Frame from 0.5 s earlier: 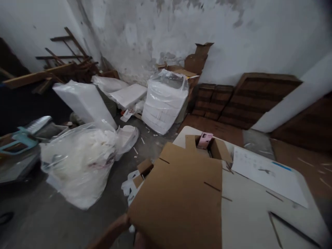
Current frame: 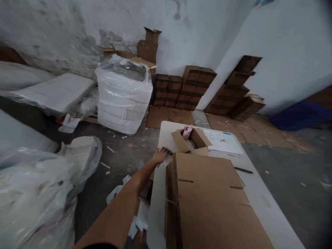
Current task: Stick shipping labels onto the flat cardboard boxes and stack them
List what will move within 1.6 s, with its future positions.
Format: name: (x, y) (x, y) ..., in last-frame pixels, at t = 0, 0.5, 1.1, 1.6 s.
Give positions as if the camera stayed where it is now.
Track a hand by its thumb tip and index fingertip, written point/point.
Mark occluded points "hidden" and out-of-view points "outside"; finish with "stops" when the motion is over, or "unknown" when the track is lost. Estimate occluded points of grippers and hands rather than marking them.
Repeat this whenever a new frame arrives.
bundle of blank flat boxes: (210, 206) (210, 206) (215, 223) (201, 207)
small cutter: (168, 151) (159, 145) outside (249, 223)
left hand: (164, 156)/(169, 151) (163, 147)/(163, 146) (282, 243)/(252, 198) (244, 214)/(233, 185)

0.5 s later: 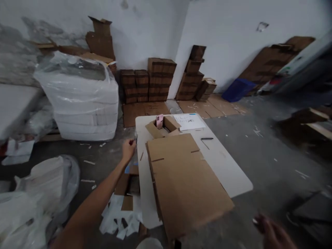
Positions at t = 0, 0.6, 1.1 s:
bundle of blank flat boxes: (184, 183) (189, 183) (180, 177)
small cutter: (134, 140) (241, 173) (210, 173)
left hand: (137, 141)/(138, 140) (217, 174)/(202, 155) (200, 167)/(191, 151)
right hand: (269, 209)/(262, 209) (244, 175)/(232, 176) (213, 175)/(208, 175)

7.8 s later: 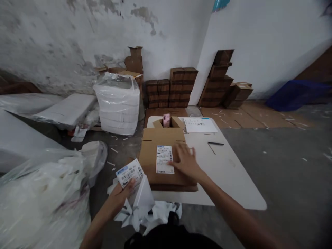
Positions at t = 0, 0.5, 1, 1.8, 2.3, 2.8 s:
strip of shipping labels: (133, 178) (132, 182) (147, 173) (139, 178) (150, 179) (108, 176)
flat cardboard box: (165, 156) (189, 168) (222, 186) (222, 186) hidden hidden
flat cardboard box: hidden (168, 154) (168, 154) (171, 157) (221, 188) (221, 188)
left hand: (134, 177)/(135, 174) (136, 172)/(135, 164) (151, 175)/(154, 169) (144, 175)/(144, 171) (155, 182)/(150, 165) (114, 176)/(115, 166)

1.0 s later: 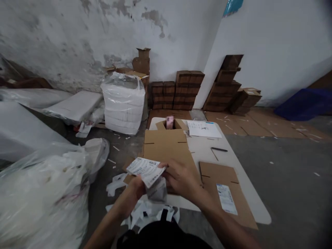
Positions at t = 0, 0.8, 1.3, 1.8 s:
strip of shipping labels: (147, 173) (139, 177) (150, 179) (109, 172)
flat cardboard box: (169, 152) (172, 159) (222, 194) (222, 194)
left hand: (151, 175)/(155, 169) (144, 175)/(144, 171) (155, 182)/(151, 164) (115, 173)/(116, 163)
right hand: (156, 176)/(149, 172) (195, 161)/(197, 157) (214, 173)/(214, 166) (166, 158)/(164, 160)

